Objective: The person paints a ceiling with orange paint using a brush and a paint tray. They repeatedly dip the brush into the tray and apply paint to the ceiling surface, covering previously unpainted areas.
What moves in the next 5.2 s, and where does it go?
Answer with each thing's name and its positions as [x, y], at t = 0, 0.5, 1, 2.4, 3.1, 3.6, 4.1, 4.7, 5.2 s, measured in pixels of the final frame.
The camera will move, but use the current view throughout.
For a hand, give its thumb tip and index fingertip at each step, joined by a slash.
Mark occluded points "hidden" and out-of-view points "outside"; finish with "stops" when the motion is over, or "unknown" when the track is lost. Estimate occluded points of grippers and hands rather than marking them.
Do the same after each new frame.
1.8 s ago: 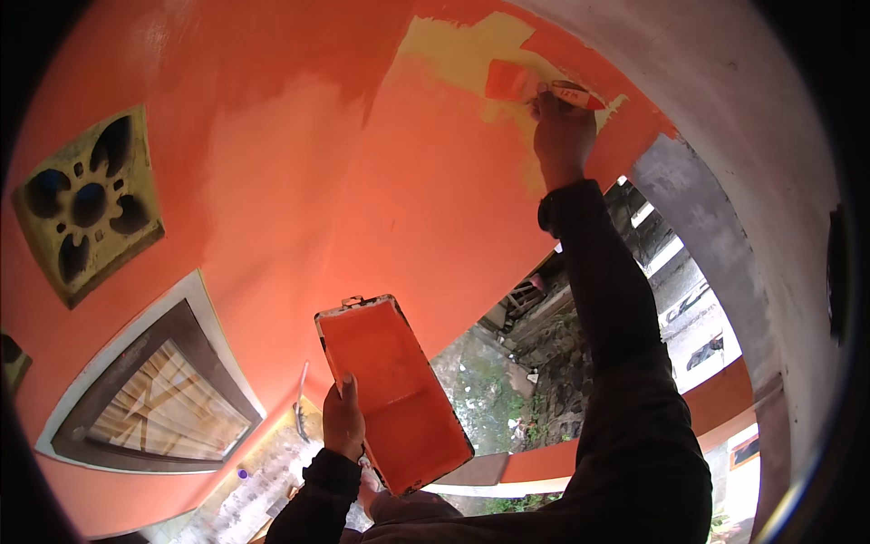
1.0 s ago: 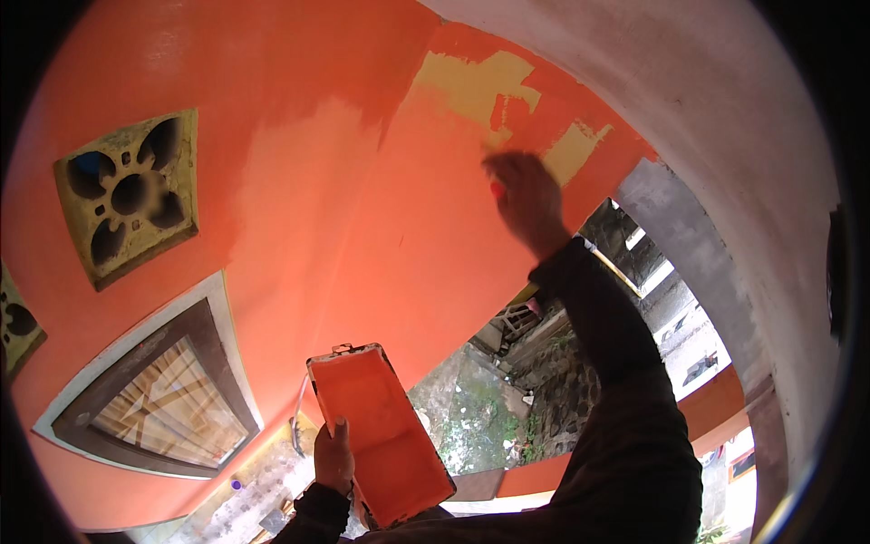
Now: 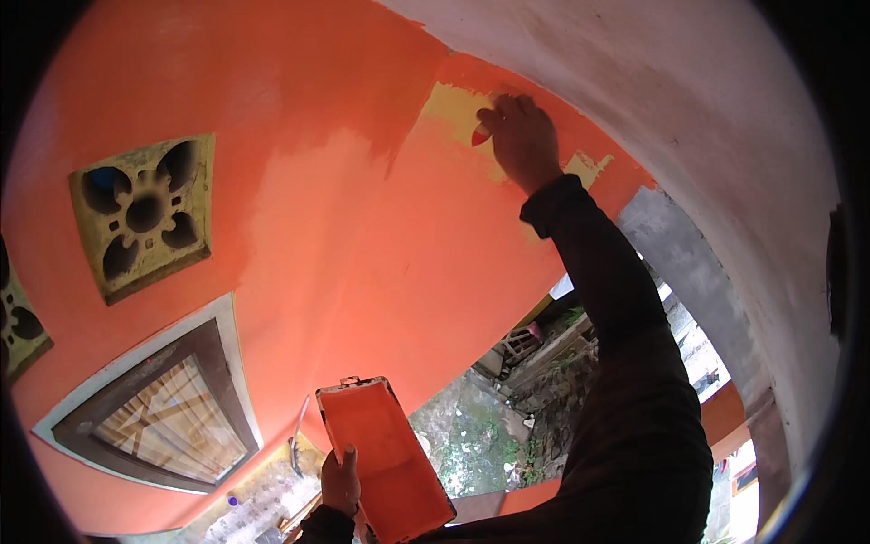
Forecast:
paintbrush with red-tipped handle: [488, 124] [471, 117] [556, 137] [473, 176] [512, 146] [472, 220] [510, 167] [499, 178] [491, 200]
right hand: [499, 132]/[488, 126] [477, 121]/[468, 117] [555, 148]/[552, 136] [479, 172]/[483, 176] [510, 153]/[512, 152] [476, 219]/[472, 214] [519, 167]/[511, 160] [513, 178]/[504, 172] [491, 201]/[489, 196]

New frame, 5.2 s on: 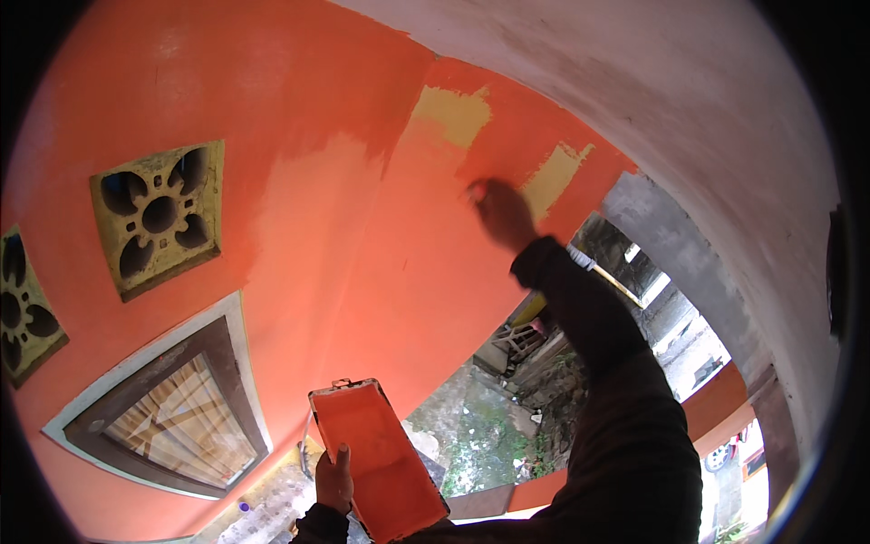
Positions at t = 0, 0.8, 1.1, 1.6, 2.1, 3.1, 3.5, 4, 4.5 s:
orange paint tray: [377, 461] [364, 469] [367, 468] [369, 462] [365, 457] [338, 459] [327, 461] [343, 469] [345, 476]
paintbrush with red-tipped handle: [476, 193] [473, 121] [418, 252] [456, 202] [487, 196] [360, 458] [360, 527] [361, 407] [374, 401]
left hand: [343, 445]/[348, 445] [329, 453]/[336, 455] [332, 453]/[340, 453] [336, 447]/[343, 447] [327, 439]/[330, 435] [297, 439]/[304, 442] [280, 438]/[297, 444] [288, 446]/[310, 449] [294, 454]/[310, 461]
right hand: [476, 194]/[474, 190] [470, 136]/[470, 135] [425, 245]/[421, 242] [460, 202]/[458, 198] [480, 201]/[477, 195] [357, 473]/[355, 462] [377, 527]/[361, 526] [356, 414]/[357, 407] [368, 416]/[365, 403]

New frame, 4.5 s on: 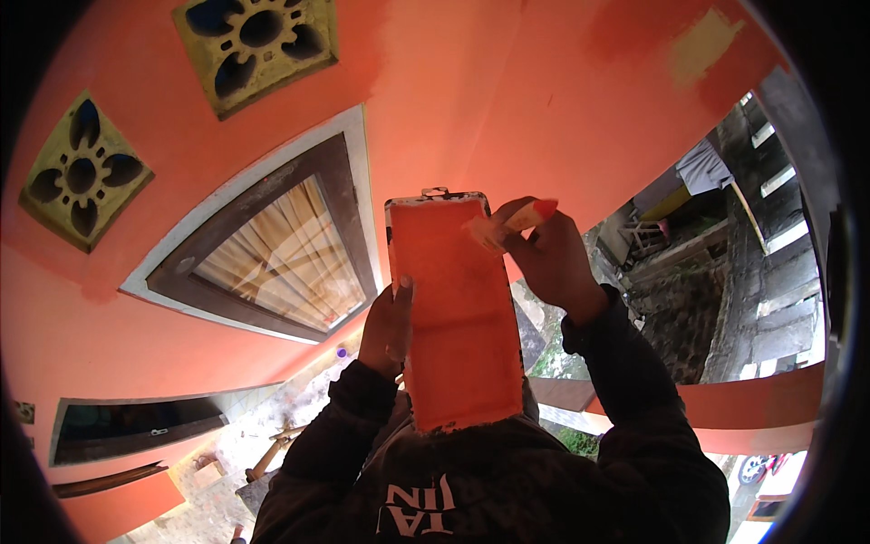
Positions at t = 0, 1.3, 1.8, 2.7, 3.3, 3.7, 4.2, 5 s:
orange paint tray: [454, 313] [460, 309] [465, 315] [474, 314] [522, 283] [520, 314] [510, 321] [483, 304]
paintbrush with red-tipped handle: [508, 224] [507, 280] [521, 255] [504, 303] [729, 100] [749, 49] [697, 73] [723, 52]
left hand: [404, 277]/[420, 292] [407, 271]/[433, 283] [421, 277]/[437, 290] [424, 274]/[451, 280] [478, 236]/[489, 248] [486, 272]/[491, 297] [474, 279]/[480, 304] [439, 267]/[453, 273]
right hand: [499, 241]/[498, 225] [516, 291]/[503, 281] [512, 266]/[514, 256] [508, 317]/[505, 298] [721, 93]/[720, 91] [740, 55]/[739, 40] [686, 75]/[691, 72] [716, 60]/[715, 50]

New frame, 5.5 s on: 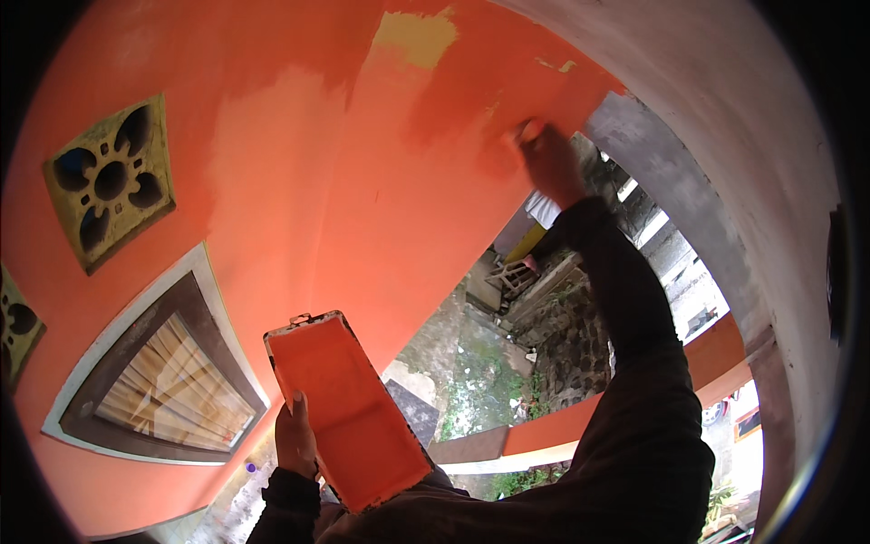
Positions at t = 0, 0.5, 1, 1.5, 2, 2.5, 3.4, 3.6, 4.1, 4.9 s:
paintbrush with red-tipped handle: [526, 133] [443, 195] [465, 152] [488, 90] [556, 94] [461, 169] [543, 114] [546, 104] [540, 103] [498, 98]
left hand: [294, 390]/[310, 390] [293, 390]/[312, 386] [291, 392]/[309, 388] [282, 393]/[301, 388] [313, 389]/[312, 385] [298, 387]/[303, 389] [301, 380]/[315, 392] [299, 380]/[314, 389] [295, 385]/[313, 395] [294, 389]/[308, 394]
right hand: [516, 141]/[518, 136] [460, 188]/[453, 181] [473, 149]/[465, 142] [495, 101]/[489, 91] [535, 104]/[534, 89] [468, 182]/[459, 170] [546, 116]/[535, 103] [556, 105]/[546, 92] [547, 102]/[538, 91] [505, 103]/[495, 98]

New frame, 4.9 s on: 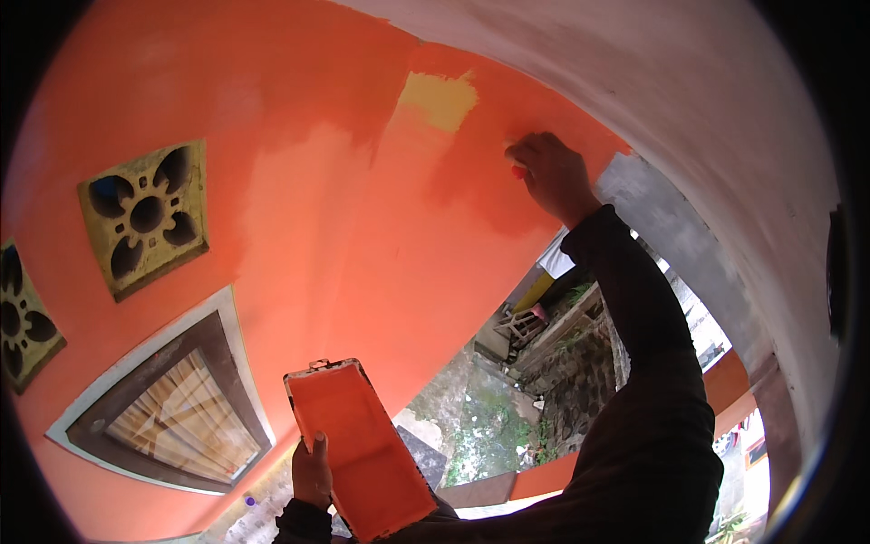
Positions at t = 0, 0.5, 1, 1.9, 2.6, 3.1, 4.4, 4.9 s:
orange paint tray: [359, 450] [358, 449] [359, 450] [350, 455] [351, 458] [348, 460] [375, 439] [373, 444]
paintbrush with red-tipped handle: [517, 162] [449, 244] [538, 207] [526, 278] [596, 243] [607, 248] [413, 408] [409, 432]
left hand: [315, 429]/[328, 434] [315, 428]/[327, 435] [317, 431]/[327, 431] [305, 433]/[319, 435] [305, 436]/[316, 436] [299, 436]/[312, 432] [325, 406]/[340, 408] [323, 418]/[338, 420]
right hand: [523, 167]/[514, 162] [459, 245]/[451, 239] [541, 212]/[532, 203] [524, 280]/[522, 274] [592, 243]/[594, 238] [600, 251]/[604, 246] [412, 419]/[407, 408] [411, 437]/[404, 427]

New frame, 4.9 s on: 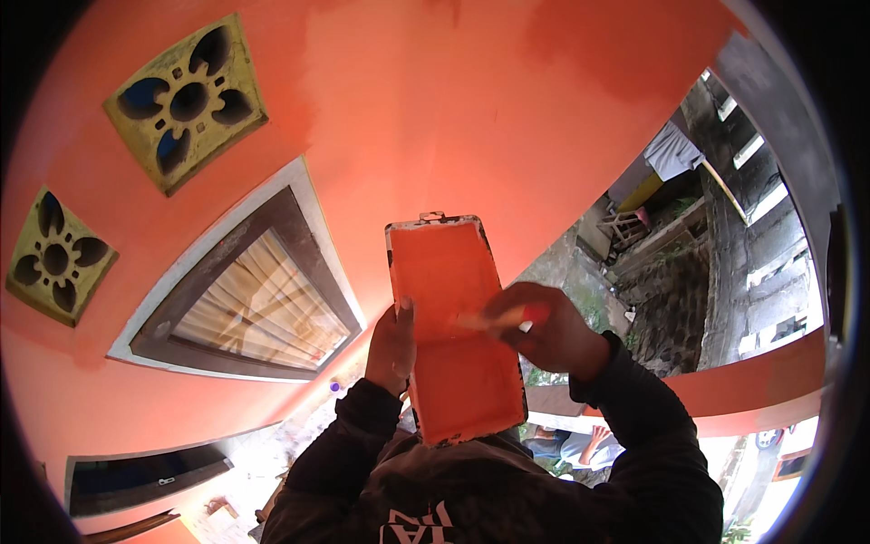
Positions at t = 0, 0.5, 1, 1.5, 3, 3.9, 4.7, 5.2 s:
orange paint tray: [455, 330] [452, 337] [455, 335] [459, 313] [461, 322] stops
paintbrush with red-tipped handle: [496, 320] [511, 256] [485, 274] [527, 231] [487, 11] outside outside outside
left hand: [401, 297]/[421, 301] [402, 307]/[415, 308] [411, 309]/[422, 314] [411, 282]/[423, 292] [429, 301]/[434, 309] stops
right hand: [498, 326]/[491, 313] [501, 267]/[504, 260] [475, 286]/[478, 275] [528, 224]/[522, 227] [493, 14]/[492, 12] outside outside outside

